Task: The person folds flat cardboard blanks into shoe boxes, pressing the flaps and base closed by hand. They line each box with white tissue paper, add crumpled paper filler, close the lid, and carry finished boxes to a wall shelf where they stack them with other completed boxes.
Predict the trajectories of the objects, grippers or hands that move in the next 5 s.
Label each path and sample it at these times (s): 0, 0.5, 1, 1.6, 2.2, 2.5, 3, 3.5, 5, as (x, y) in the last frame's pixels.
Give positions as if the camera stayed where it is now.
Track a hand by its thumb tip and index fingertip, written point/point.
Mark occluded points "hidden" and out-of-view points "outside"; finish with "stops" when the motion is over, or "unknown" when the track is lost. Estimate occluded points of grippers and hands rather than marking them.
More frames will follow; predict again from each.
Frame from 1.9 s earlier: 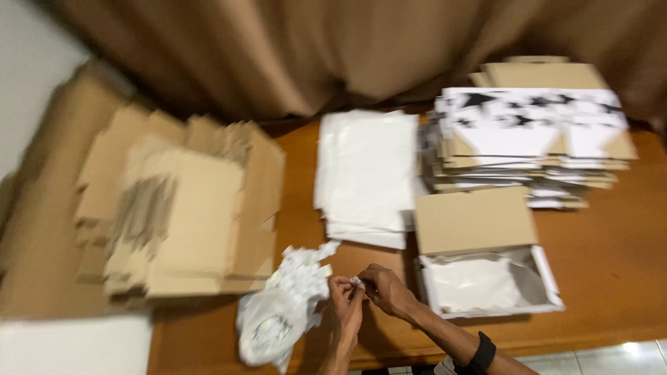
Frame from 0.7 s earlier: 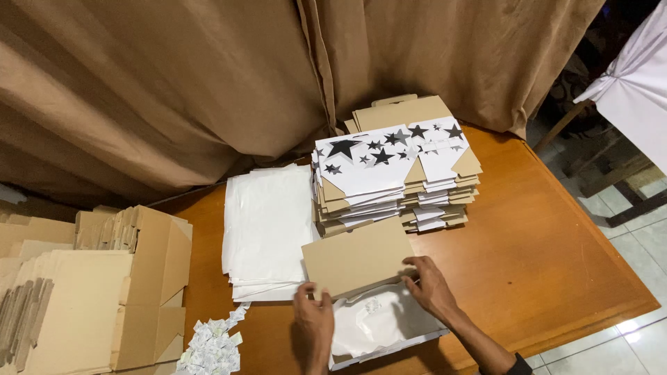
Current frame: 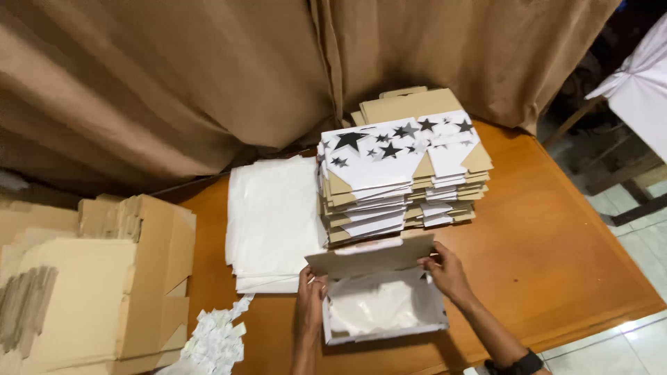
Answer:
left hand: (321, 277)/(314, 265) (335, 300)/(326, 282) (375, 323)/(372, 304) (373, 327)/(377, 314) (373, 329)/(377, 317) (374, 329)/(377, 318) (377, 330)/(377, 319) (378, 329)/(376, 318) (381, 329)/(380, 322)
right hand: (428, 259)/(423, 248) (449, 269)/(443, 255) (405, 317)/(400, 301) (405, 318)/(399, 308) (406, 321)/(398, 312) (404, 324)/(397, 313) (411, 327)/(391, 319) (404, 329)/(391, 316) (405, 330)/(391, 320)

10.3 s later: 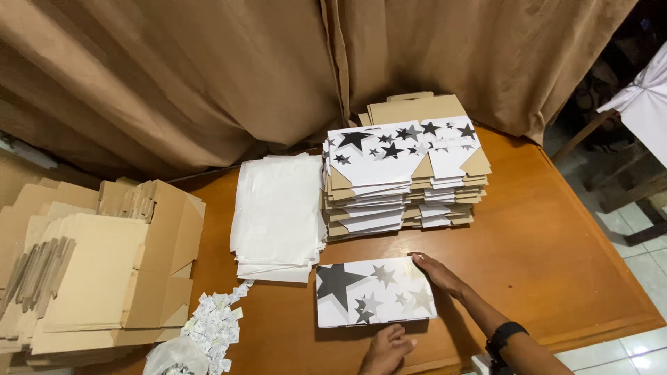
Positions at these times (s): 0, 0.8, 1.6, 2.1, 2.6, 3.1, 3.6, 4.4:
star-patterned shoe box: (375, 292) outside outside hidden hidden hidden hidden hidden
left hand: (414, 345)/(398, 329) outside outside unknown
right hand: (417, 257)/(410, 255) outside outside unknown

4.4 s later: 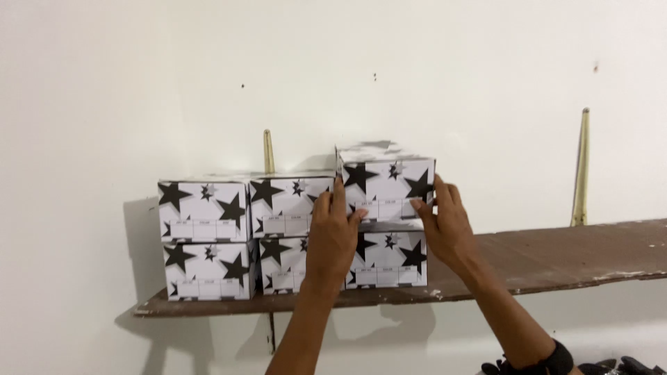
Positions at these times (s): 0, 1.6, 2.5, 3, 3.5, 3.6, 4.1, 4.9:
left hand: (366, 213)/(339, 182) outside unknown

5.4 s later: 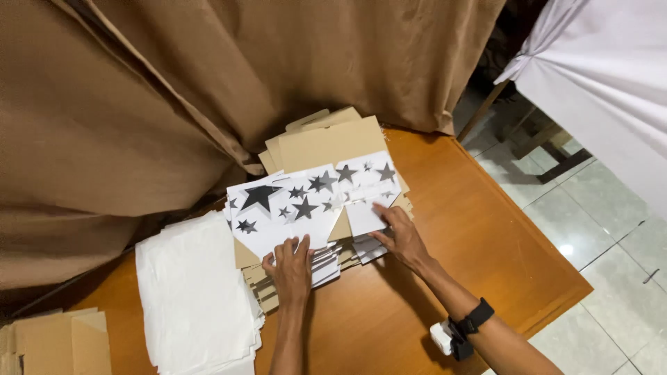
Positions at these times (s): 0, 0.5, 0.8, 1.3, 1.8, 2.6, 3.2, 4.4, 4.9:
star-patterned shoe box blank: (317, 196) (325, 187) (358, 194) (473, 300) outside (372, 371) (374, 357) outside outside
left hand: (311, 253)/(306, 237) (317, 249)/(291, 221) (292, 241)/(252, 223) (322, 314)/(327, 305) outside outside outside outside outside
right hand: (372, 234)/(375, 206) (409, 210)/(407, 204) (466, 219)/(466, 222) (631, 280)/(628, 296) (604, 336)/(610, 342) (445, 355)/(450, 337) (449, 345)/(453, 352) (454, 366)/(466, 318) outside

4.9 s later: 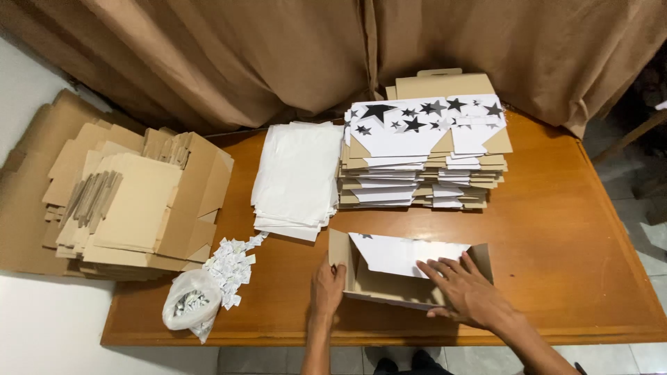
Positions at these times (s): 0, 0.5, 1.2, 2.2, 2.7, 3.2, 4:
star-patterned shoe box blank: (409, 271) (417, 282) (423, 270) (419, 264) (428, 266) stops
left hand: (341, 263)/(337, 254) (346, 264)/(345, 254) (360, 271)/(353, 257) (382, 279)/(372, 253) (392, 284)/(385, 243) (395, 272)/(380, 247) (397, 269)/(379, 245)
right hand: (426, 317)/(421, 261) (441, 285)/(438, 256) (444, 282)/(444, 254) (438, 280)/(436, 261) (425, 294)/(420, 265) (410, 304)/(404, 273) (413, 302)/(407, 273)

